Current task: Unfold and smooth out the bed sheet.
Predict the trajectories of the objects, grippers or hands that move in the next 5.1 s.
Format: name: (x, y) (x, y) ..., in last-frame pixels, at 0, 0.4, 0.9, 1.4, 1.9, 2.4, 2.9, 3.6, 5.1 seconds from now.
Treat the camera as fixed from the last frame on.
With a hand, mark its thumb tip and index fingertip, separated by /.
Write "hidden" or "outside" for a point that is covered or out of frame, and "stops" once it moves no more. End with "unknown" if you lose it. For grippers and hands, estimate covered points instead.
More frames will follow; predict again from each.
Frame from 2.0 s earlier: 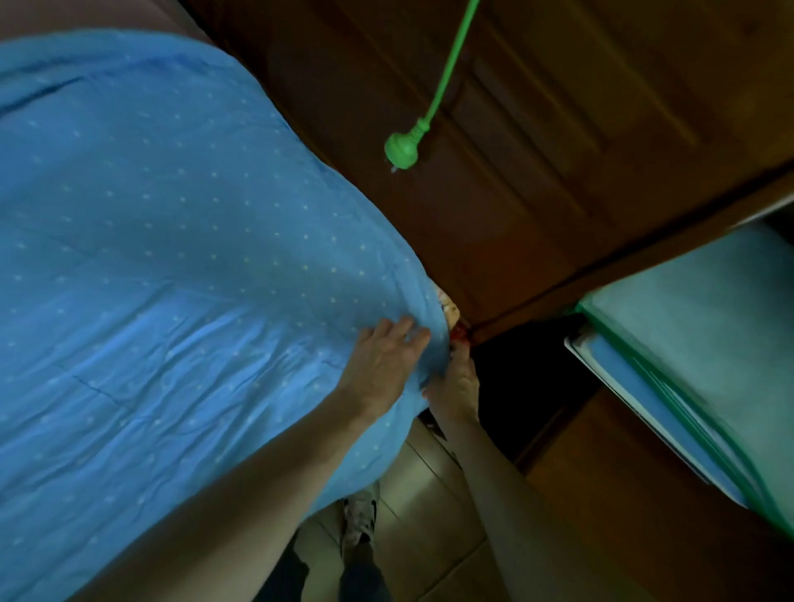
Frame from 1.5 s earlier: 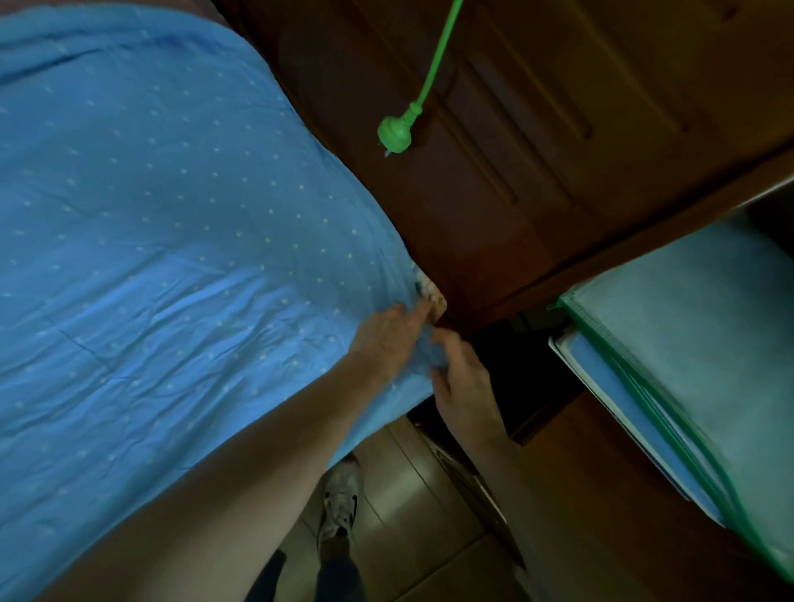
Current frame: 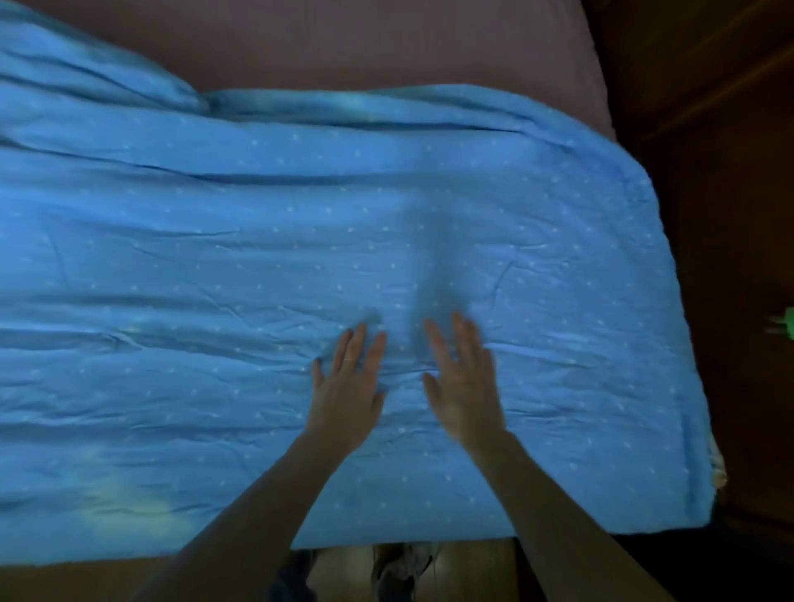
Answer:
blue polka-dot bed sheet: (335, 310) (269, 297) (269, 254) (300, 223) (312, 171) (348, 184) (379, 204) (416, 160) (371, 174)
left hand: (382, 397)/(381, 334) (304, 364)/(306, 298) (256, 128)/(252, 108) (254, 144)/(259, 82) (320, 37)/(329, 0) (361, 92)/(376, 32) (380, 147)/(390, 99) (427, 39)/(430, 6) (330, 79)/(328, 55)
right hand: (423, 376)/(431, 330) (340, 345)/(342, 299) (348, 146)/(349, 117) (365, 170)/(345, 94) (433, 67)/(438, 32) (470, 108)/(484, 47) (461, 162)/(461, 96) (536, 74)/(541, 42) (425, 97)/(423, 76)

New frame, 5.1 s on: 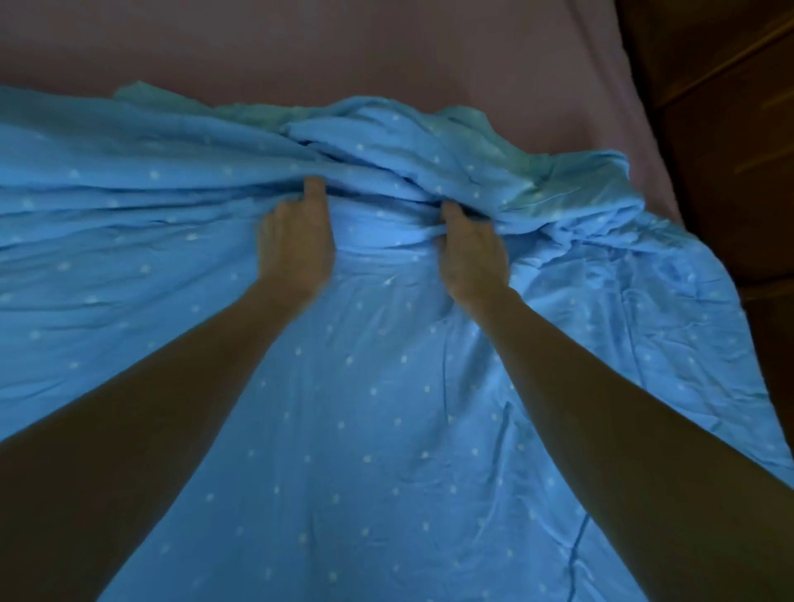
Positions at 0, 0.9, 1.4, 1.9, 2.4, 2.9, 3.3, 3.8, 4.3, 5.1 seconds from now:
blue polka-dot bed sheet: (372, 348) (335, 419) (306, 492) (113, 562) outside outside outside outside outside (9, 364)
left hand: (309, 210)/(306, 171) (391, 412)/(370, 346) outside/(430, 550) outside outside outside outside outside outside outside
right hand: (450, 229)/(447, 197) (449, 397)/(473, 338) (553, 576)/(586, 509) outside/(538, 574) outside outside outside (14, 307)/outside (36, 295)/(30, 218) outside

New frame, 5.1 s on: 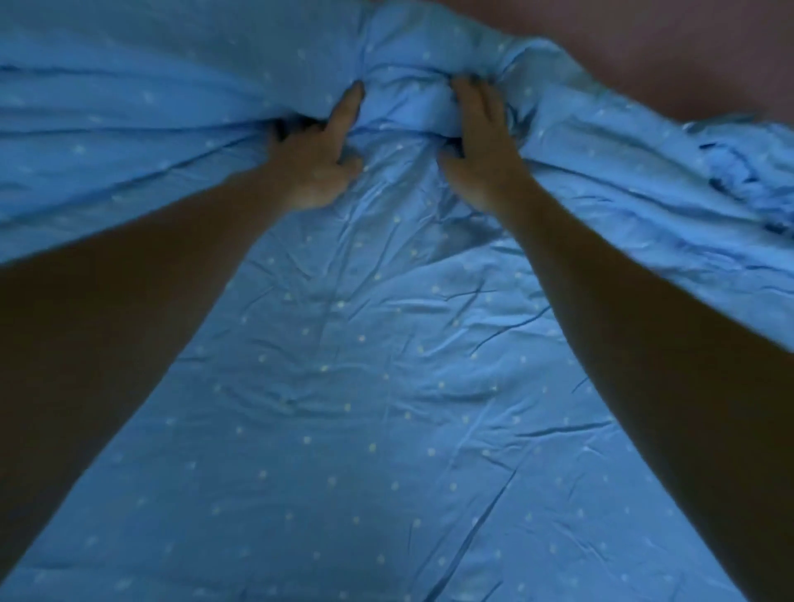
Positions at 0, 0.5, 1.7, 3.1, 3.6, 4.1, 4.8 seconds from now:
blue polka-dot bed sheet: (397, 304) (387, 328) outside outside outside outside outside
left hand: (358, 162)/(352, 92) (403, 262)/(412, 217) outside outside outside outside outside
right hand: (448, 151)/(456, 93) (415, 247)/(438, 198) outside/(84, 561) outside outside outside outside

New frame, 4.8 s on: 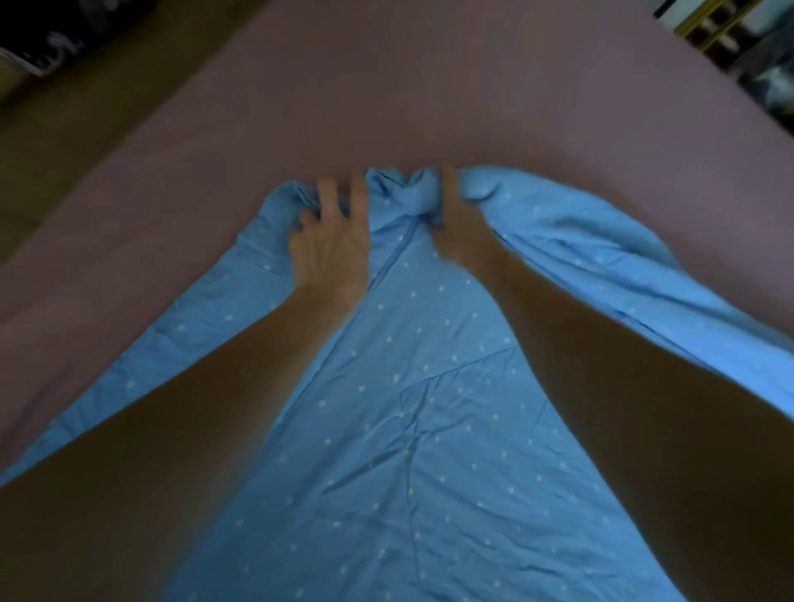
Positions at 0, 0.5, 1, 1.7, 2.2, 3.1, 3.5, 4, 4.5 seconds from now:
blue polka-dot bed sheet: (434, 385) (495, 385) (479, 400) (462, 514) (409, 590) outside (439, 569) (482, 528) (475, 452)
left hand: (341, 247)/(348, 175) (484, 311)/(515, 262) (494, 324)/(501, 267) (218, 582)/(231, 485) (79, 542)/(136, 462) outside/(60, 427) (78, 411)/(161, 421) (118, 398)/(165, 404) (144, 308)/(133, 304)
right hand: (435, 218)/(441, 172) (548, 295)/(575, 256) (547, 305)/(560, 273) (319, 544)/(345, 462) (154, 519)/(229, 443) (67, 467)/(206, 434) (27, 434)/(197, 437) (91, 456)/(192, 448) (77, 457)/(100, 451)

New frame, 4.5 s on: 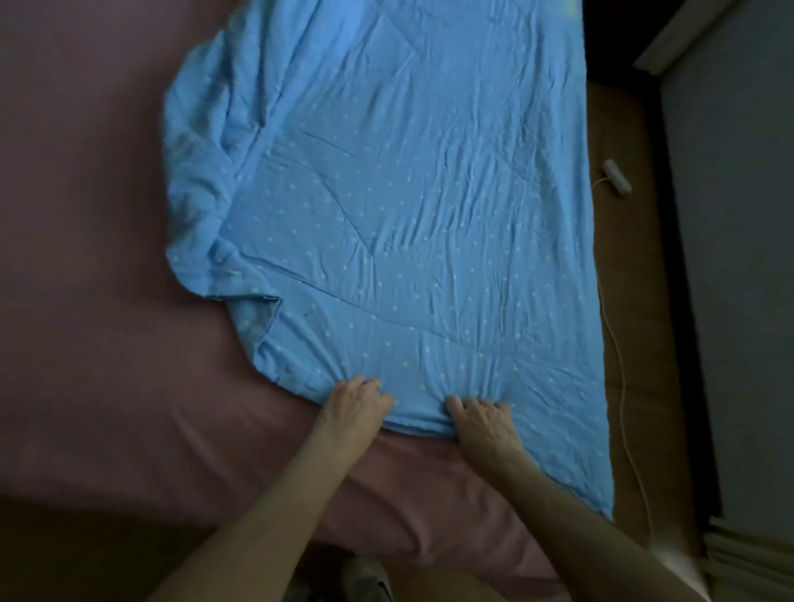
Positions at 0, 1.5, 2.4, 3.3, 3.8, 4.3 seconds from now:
blue polka-dot bed sheet: (409, 186) (348, 159) (328, 158) (239, 88) (179, 79) (161, 96)
left hand: (371, 414)/(366, 432) (208, 255)/(209, 266) (116, 242)/(112, 187) outside/(21, 194) outside outside
right hand: (459, 422)/(453, 414) (254, 313)/(263, 292) (184, 289)/(186, 283) (51, 239)/(61, 251) (47, 271)/(58, 278) outside

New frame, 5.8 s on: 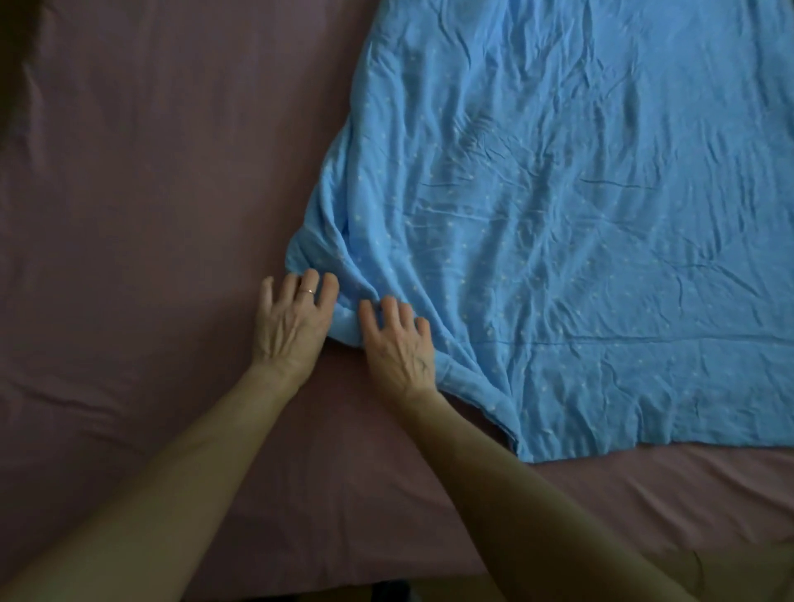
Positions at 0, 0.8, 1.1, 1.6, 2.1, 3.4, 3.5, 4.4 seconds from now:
blue polka-dot bed sheet: (558, 211) (475, 194) (480, 198) (488, 214) (460, 223) (274, 206) (267, 205) (296, 217)
left hand: (310, 300)/(318, 277) (189, 380)/(204, 341) (191, 398)/(210, 358) (194, 357)/(208, 358) (178, 347)/(183, 335) outside outside/(23, 377) outside
right hand: (376, 330)/(374, 315) (342, 412)/(339, 406) (308, 428)/(301, 361) (270, 390)/(271, 383) (308, 401)/(319, 354) (93, 433)/(132, 420) (83, 448)/(127, 395) (86, 438)/(113, 437)

